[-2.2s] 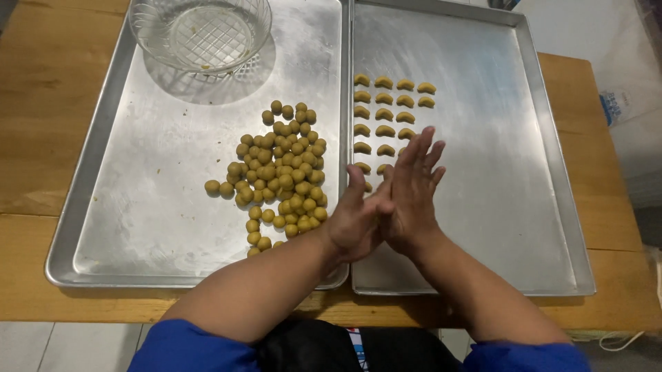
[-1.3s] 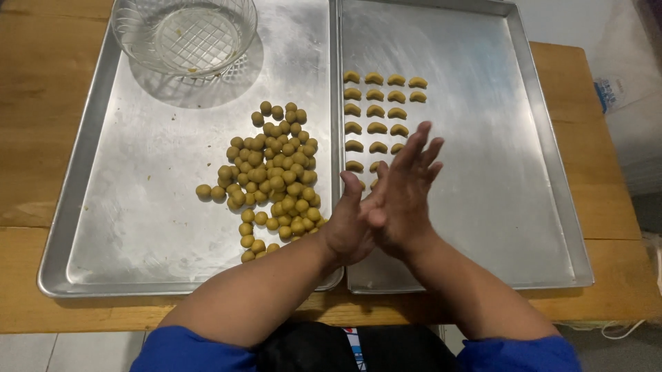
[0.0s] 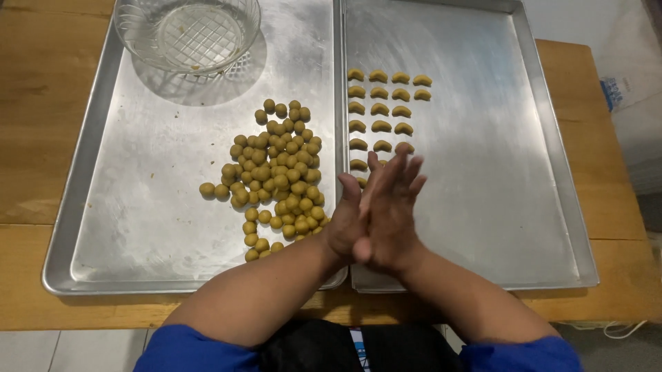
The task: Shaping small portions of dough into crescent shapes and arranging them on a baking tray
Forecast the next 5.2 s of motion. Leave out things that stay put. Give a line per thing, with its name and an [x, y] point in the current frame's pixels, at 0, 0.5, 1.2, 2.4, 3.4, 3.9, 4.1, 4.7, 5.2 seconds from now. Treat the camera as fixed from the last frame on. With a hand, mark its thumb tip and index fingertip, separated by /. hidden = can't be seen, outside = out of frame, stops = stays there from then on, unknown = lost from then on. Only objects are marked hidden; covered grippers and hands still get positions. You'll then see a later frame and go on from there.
left hand: [337, 183]/[407, 150] [340, 178]/[392, 149] [342, 179]/[408, 140] [400, 195]/[397, 175] [337, 155]/[343, 137] [275, 111]/[291, 97] [268, 106]/[284, 96] [319, 130]/[383, 144] [341, 169]/[420, 156]
right hand: [369, 246]/[408, 149] [382, 200]/[416, 127] [371, 232]/[400, 147] [394, 219]/[393, 216] [406, 190]/[412, 174] [341, 197]/[337, 186] [312, 191]/[322, 182] [388, 176]/[357, 143] [350, 239]/[390, 139]

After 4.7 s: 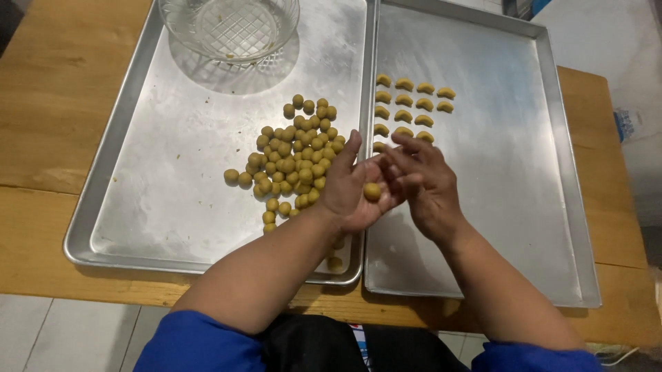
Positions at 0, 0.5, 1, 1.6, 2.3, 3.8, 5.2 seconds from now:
yellow dough piece: [371, 191] hidden hidden [409, 210] hidden hidden [431, 212]
left hand: [349, 129]/[409, 148] [369, 168]/[446, 163] [358, 153]/[410, 160] [351, 158]/[439, 171] [354, 171]/[422, 154] [361, 155]/[431, 158] [424, 174]/[427, 169]
right hand: [418, 179]/[386, 145] [372, 237]/[419, 144] [351, 290]/[384, 191] [422, 206]/[451, 134] [374, 249]/[417, 153] [373, 239]/[406, 156] [424, 212]/[421, 202]

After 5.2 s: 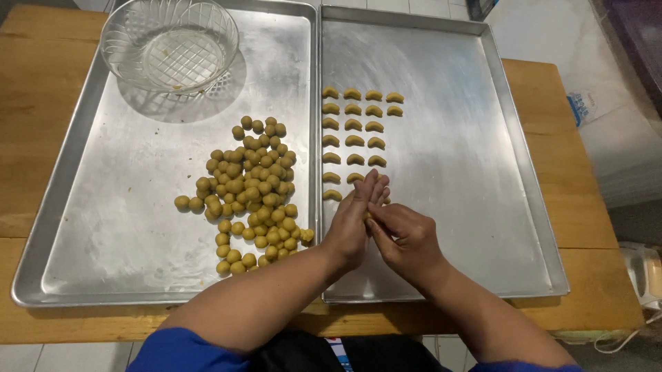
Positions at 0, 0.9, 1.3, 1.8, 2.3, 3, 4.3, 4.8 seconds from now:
yellow dough piece: [367, 216] [393, 125] stops
yellow dough piece: [291, 210] [291, 210] [294, 208] [298, 205] [303, 202] hidden hidden [339, 229]
left hand: [358, 179]/[373, 174] [355, 178]/[350, 166] [305, 151]/[310, 130] [271, 141]/[283, 126] [293, 147]/[330, 154] [303, 168]/[336, 175] [285, 166]/[355, 174] [285, 165]/[374, 160]
right hand: [368, 217]/[363, 207] [397, 130]/[397, 119] [374, 156]/[376, 142] [310, 220]/[310, 208] [301, 212]/[300, 195] [288, 296]/[312, 190] [306, 297]/[326, 195] [332, 258]/[347, 163]

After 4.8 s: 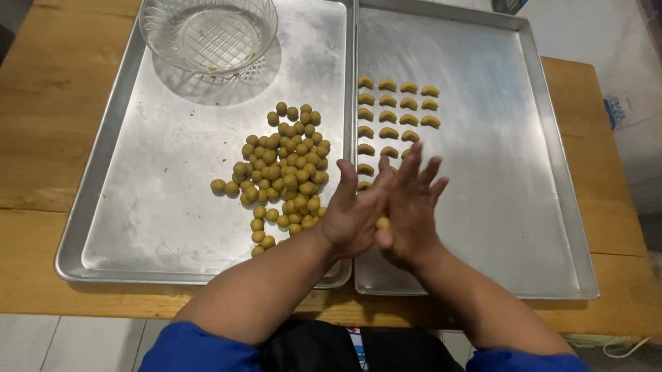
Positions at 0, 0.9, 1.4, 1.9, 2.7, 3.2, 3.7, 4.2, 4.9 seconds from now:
yellow dough piece: [383, 222] hidden hidden hidden hidden hidden hidden hidden [365, 213]
left hand: [335, 155]/[423, 154] [333, 152]/[406, 165] [332, 245]/[379, 155] [334, 160]/[405, 174] [344, 173]/[401, 149] [337, 175]/[394, 154] [341, 176]/[397, 156] [351, 179]/[408, 142] [336, 157]/[414, 147]
right hand: [375, 251]/[390, 155] [368, 220]/[386, 135] [363, 248]/[393, 152] [338, 291]/[367, 179] [379, 237]/[417, 141] [376, 224]/[411, 147] [360, 247]/[392, 154] [379, 199]/[416, 129] [354, 233]/[388, 148]

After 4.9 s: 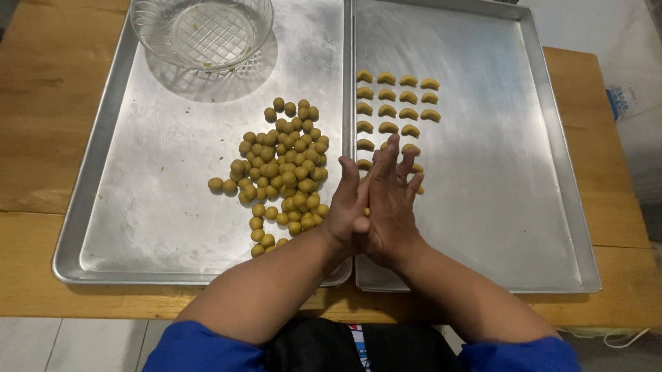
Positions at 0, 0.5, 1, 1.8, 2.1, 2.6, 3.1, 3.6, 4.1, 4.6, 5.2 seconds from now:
yellow dough piece: [366, 212] [377, 205] [404, 169] [431, 133] stops
left hand: [337, 155]/[416, 144] [340, 155]/[395, 147] [413, 172]/[426, 160] [386, 165]/[377, 153] [376, 156]/[373, 142] [289, 115]/[300, 98] [300, 116]/[312, 103] [325, 124]/[378, 138] [332, 150]/[400, 154] [335, 151]/[394, 154] [328, 150]/[409, 149]
right hand: [356, 231]/[389, 146] [368, 225]/[382, 193] [411, 208]/[412, 201] [434, 132]/[437, 128] [439, 128]/[440, 129] [371, 181]/[370, 170] [332, 181]/[329, 168] [359, 177]/[351, 164] [356, 209]/[395, 121] [331, 286]/[358, 175] [383, 198]/[425, 123]

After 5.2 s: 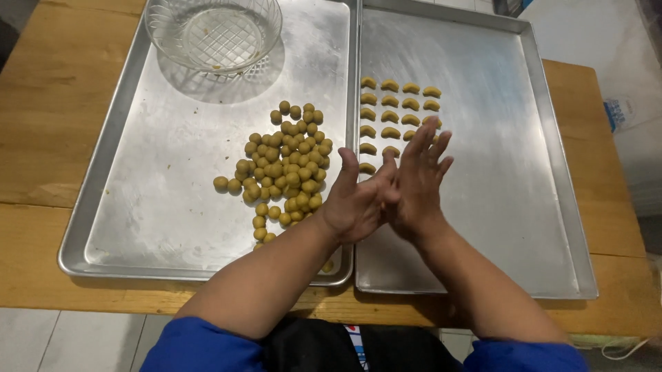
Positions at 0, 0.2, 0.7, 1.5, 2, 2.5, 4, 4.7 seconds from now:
yellow dough piece: hidden hidden hidden hidden hidden hidden [382, 187] [427, 191]
left hand: [330, 152]/[410, 152] [334, 141]/[408, 152] [348, 135]/[420, 143] [333, 135]/[413, 136] [333, 145]/[403, 139] [346, 152]/[427, 149] [366, 147]/[407, 152] [422, 205]/[425, 173]
right hand: [383, 200]/[425, 128] [334, 240]/[365, 149] [347, 266]/[363, 169] [337, 262]/[361, 161] [360, 243]/[388, 151] [394, 191]/[426, 116] [384, 188]/[414, 144] [424, 194]/[426, 185]

